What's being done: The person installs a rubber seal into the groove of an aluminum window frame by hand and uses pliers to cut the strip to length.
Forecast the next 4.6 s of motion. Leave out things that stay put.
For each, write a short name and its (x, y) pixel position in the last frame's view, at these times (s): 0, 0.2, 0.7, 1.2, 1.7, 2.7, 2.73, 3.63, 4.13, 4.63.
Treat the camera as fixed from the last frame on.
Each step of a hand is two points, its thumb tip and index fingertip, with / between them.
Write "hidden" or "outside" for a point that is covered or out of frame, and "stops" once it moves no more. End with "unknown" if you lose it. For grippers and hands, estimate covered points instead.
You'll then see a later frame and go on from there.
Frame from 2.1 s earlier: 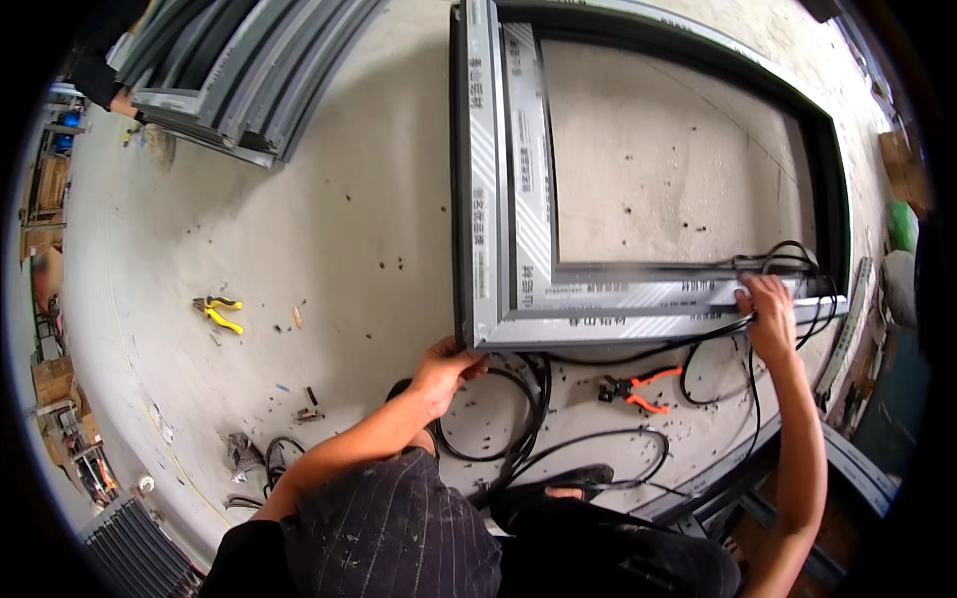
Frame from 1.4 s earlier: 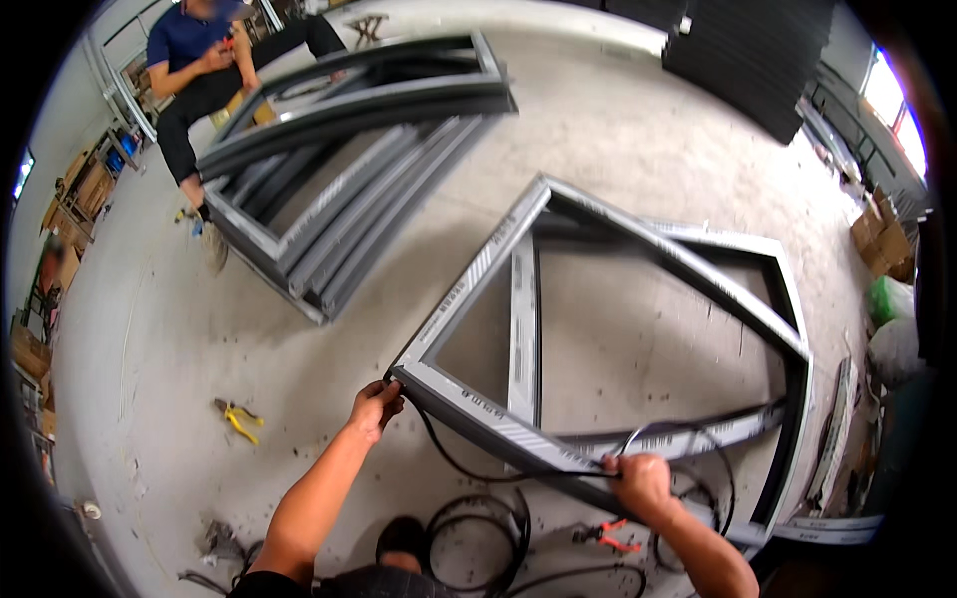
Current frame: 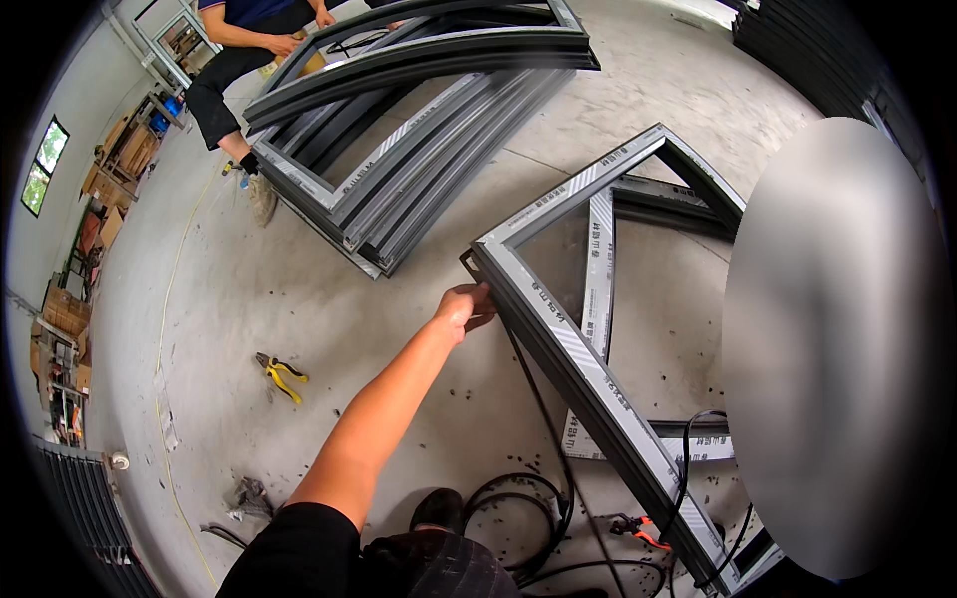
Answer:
gray aluminum window frame: (665, 336) (659, 339) (686, 358) (686, 358) (686, 358) (686, 358) (686, 358) (686, 358) (686, 358) (675, 355)
long black rubber seal strip: (547, 419) (534, 440) (550, 436) (547, 435) (522, 455) (548, 448) (541, 437) (568, 446) (544, 455) (633, 463)
left hand: (485, 282)/(489, 290) (469, 290)/(470, 295) (474, 279)/(478, 290) (532, 393)/(536, 397) (538, 467)/(544, 478) (543, 395)/(549, 411) (530, 383)/(536, 396) (491, 290)/(494, 300) (482, 288)/(491, 299) (469, 287)/(480, 293)
right hand: outside outside (727, 488)/(733, 477) (735, 523)/(748, 504) (629, 593)/(630, 592) (537, 527)/(569, 476) (535, 526)/(566, 475) (662, 597)/(666, 583) outside/(622, 597) (738, 572)/(735, 563)

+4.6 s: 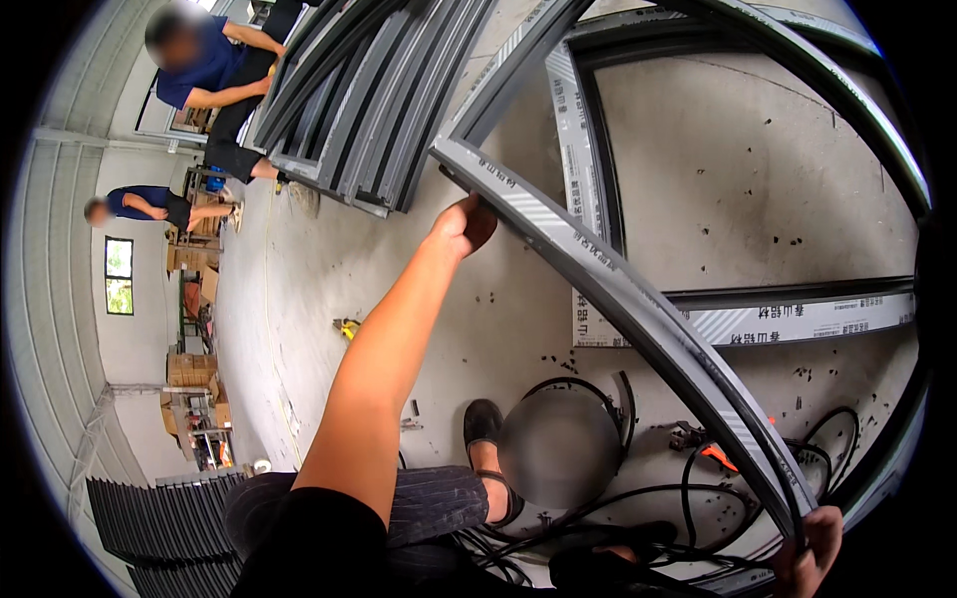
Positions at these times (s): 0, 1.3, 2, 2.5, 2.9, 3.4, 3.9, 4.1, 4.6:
gray aluminum window frame: (710, 202) (724, 221) (726, 189) (730, 194) (728, 194) (743, 184) (750, 208) (735, 195) (702, 184)
long black rubber seal strip: (658, 351) (659, 368) (665, 283) (626, 297) (624, 298) (639, 305) (623, 324) (584, 315) (587, 330)
left hand: (474, 193)/(485, 195) (505, 226)/(510, 228) (538, 141)/(549, 154) (528, 138)/(537, 142) (545, 161)/(548, 163) (586, 208)/(573, 205) (560, 241)/(542, 254) (541, 236)/(526, 248) (564, 226)/(579, 238)
right hand: (800, 541)/(804, 521) (816, 486)/(823, 482) (795, 424)/(794, 430) (703, 467)/(726, 471) (704, 467)/(727, 468) (703, 457)/(726, 456) (660, 461)/(681, 446) (612, 446)/(626, 435) (611, 491)/(628, 476)

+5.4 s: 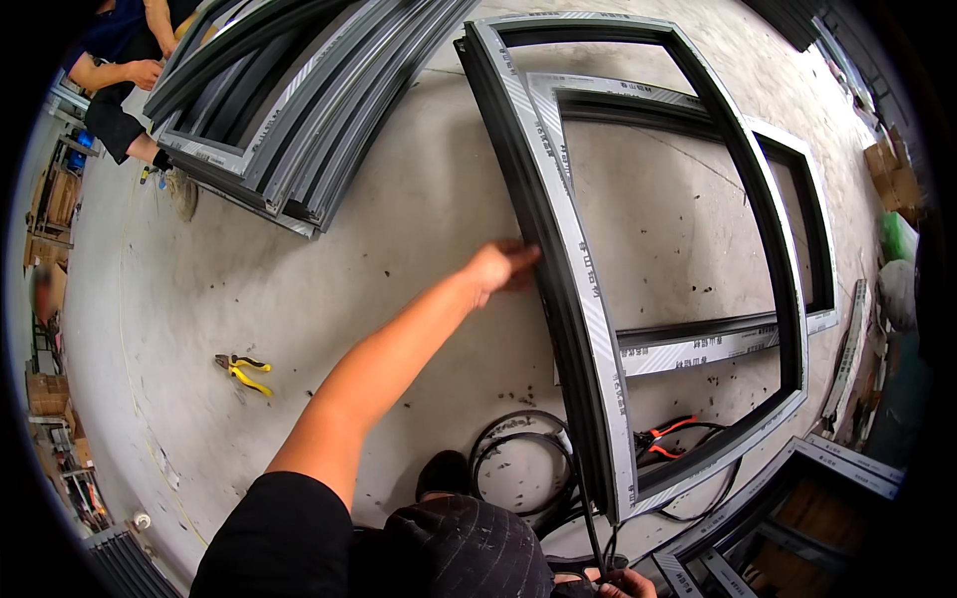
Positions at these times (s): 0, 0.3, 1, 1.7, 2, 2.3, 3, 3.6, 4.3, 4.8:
gray aluminum window frame: (650, 254) (650, 254) (650, 254) (654, 255) (667, 228) (667, 239) stops
long black rubber seal strip: (564, 381) (565, 372) (560, 358) (558, 360) (552, 347) (537, 374) (530, 378) (530, 382) (536, 399) (535, 413)
left hand: (535, 244)/(535, 255) (547, 291)/(542, 302) (491, 136)/(492, 146) (537, 299)/(537, 308) (531, 225)/(530, 233) (541, 261)/(538, 269) (541, 255)/(543, 271) (538, 250)/(537, 266) (539, 265)/(534, 275) (536, 294)/(534, 307)
right hand: (604, 588)/(603, 578) (611, 571)/(605, 567) (616, 555)/(609, 556) (615, 485)/(635, 455) (587, 435)/(613, 405) (594, 510)/(603, 485) (517, 573)/(504, 571) (526, 552)/(515, 556) (535, 538)/(531, 534) (539, 537)/(541, 536)

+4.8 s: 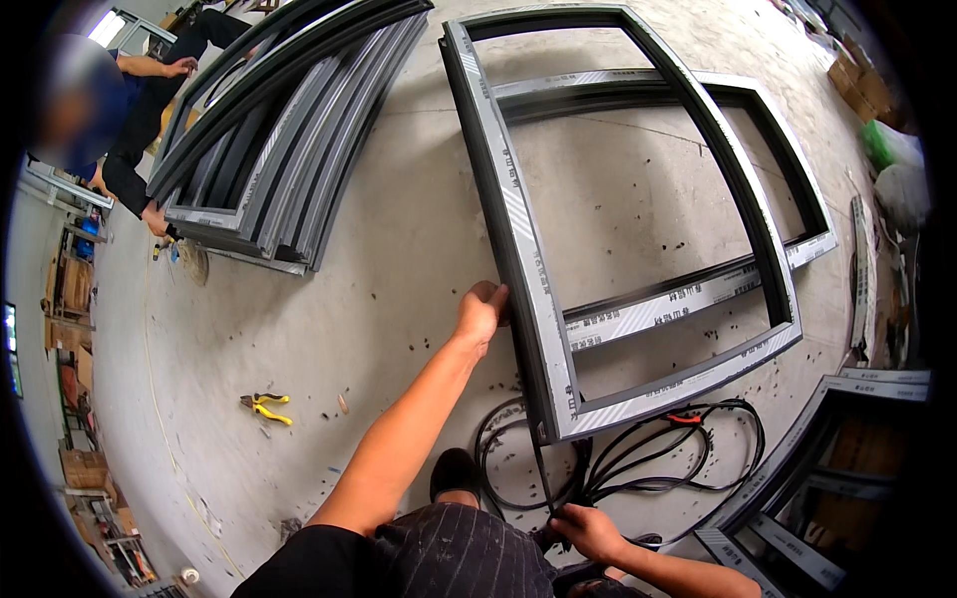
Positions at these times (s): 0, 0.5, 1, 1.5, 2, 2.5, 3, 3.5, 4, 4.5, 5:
gray aluminum window frame: (628, 209) (628, 209) (628, 209) (628, 209) (628, 209) (624, 206) (604, 210) (622, 185) (629, 200) (602, 203) (602, 203)
long black rubber seal strip: (525, 396) (529, 413) (536, 431) (536, 441) (543, 447) (527, 442) (471, 426) (509, 414) (513, 417) (504, 457) (514, 416)
left hand: (506, 286)/(508, 299) (515, 317)/(521, 331) (522, 340)/(519, 351) (529, 374)/(529, 383) (532, 398)/(536, 405) (531, 398)/(537, 403) (473, 366)/(479, 378) (513, 359)/(517, 369) (511, 427)/(520, 435) (510, 488)/(514, 497) (502, 452)/(509, 466)
right hand: (552, 524)/(557, 524) (557, 527)/(564, 526) (551, 527)/(556, 524) (547, 523)/(555, 520) (556, 506)/(560, 498) (674, 357)/(685, 372) (617, 379)/(633, 394) (662, 353)/(677, 367) (661, 350)/(676, 361) (691, 460)/(699, 461) (633, 447)/(621, 435)

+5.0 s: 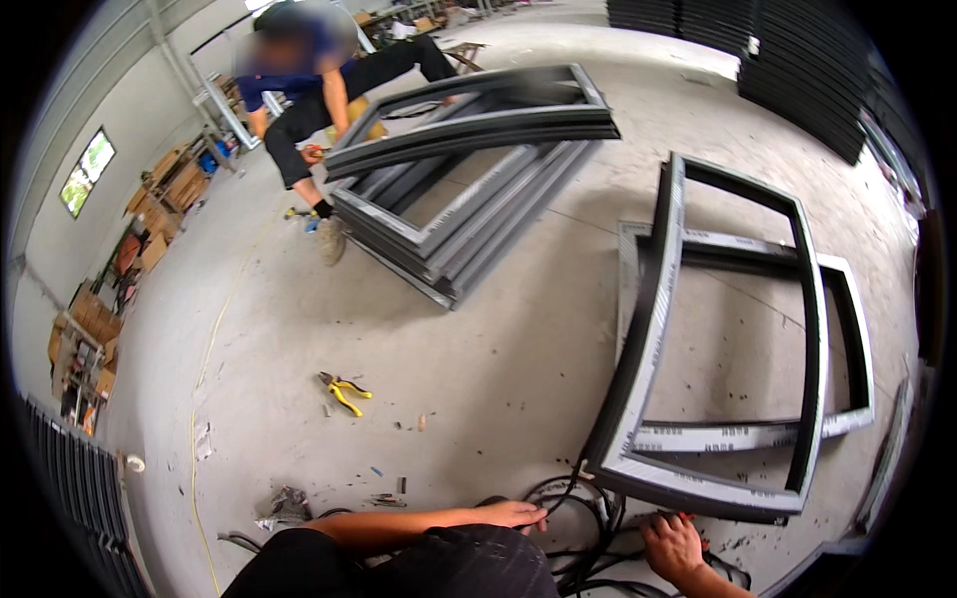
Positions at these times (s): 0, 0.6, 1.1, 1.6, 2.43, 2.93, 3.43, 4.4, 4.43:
long black rubber seal strip: (565, 490) (548, 491) (546, 496) (531, 498) (543, 494) stops
orange-handled cutting pliers: (676, 520) (676, 520) (676, 520) (676, 520) hidden hidden (670, 480) (662, 486) (663, 486)
left hand: (543, 515)/(541, 530) (519, 492)/(529, 512) (513, 486)/(522, 509) (512, 486)/(520, 509) (515, 486)/(522, 507) stops
right hand: (649, 544)/(644, 532) (643, 578)/(646, 574) (637, 552)/(631, 536) outside/(633, 597) (663, 541)/(668, 513) (679, 538)/(683, 524) (679, 501)/(689, 467) (660, 494)/(675, 461) (660, 494)/(675, 461)

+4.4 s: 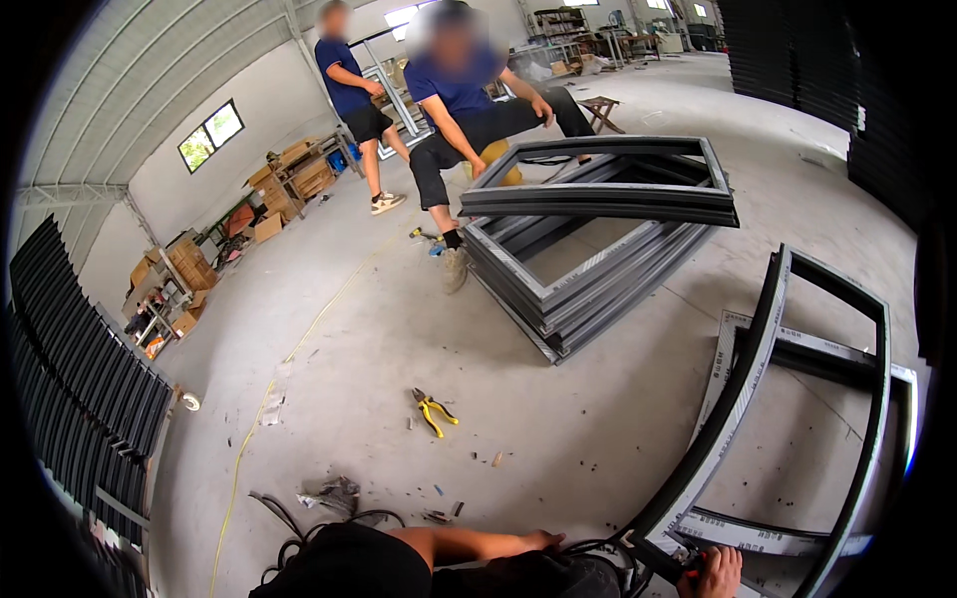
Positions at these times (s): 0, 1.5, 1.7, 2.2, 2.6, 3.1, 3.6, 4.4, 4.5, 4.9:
gray aluminum window frame: (792, 431) (789, 454) stops
long black rubber seal strip: (588, 544) (598, 553) (599, 552) (609, 547) stops
orange-handled cutting pliers: (692, 570) (692, 561) (692, 559) (624, 570) (623, 560) (624, 559) (624, 560) outside stops
left hand: (566, 535)/(558, 554) (609, 541)/(607, 556) (611, 541)/(607, 555) (614, 542)/(608, 552) (609, 542)/(606, 548) (609, 543)/(602, 543) (605, 543)/(601, 544) (613, 531)/(612, 538) (620, 523)/(621, 530) (635, 523)/(629, 526)
right hand: (687, 577)/(712, 550) (694, 574)/(710, 553) (691, 573)/(710, 553) (611, 594)/(627, 577) (611, 579)/(620, 573) (614, 578)/(622, 570) (612, 580)/(622, 571) outside outside/(616, 597) (587, 550)/(580, 547)

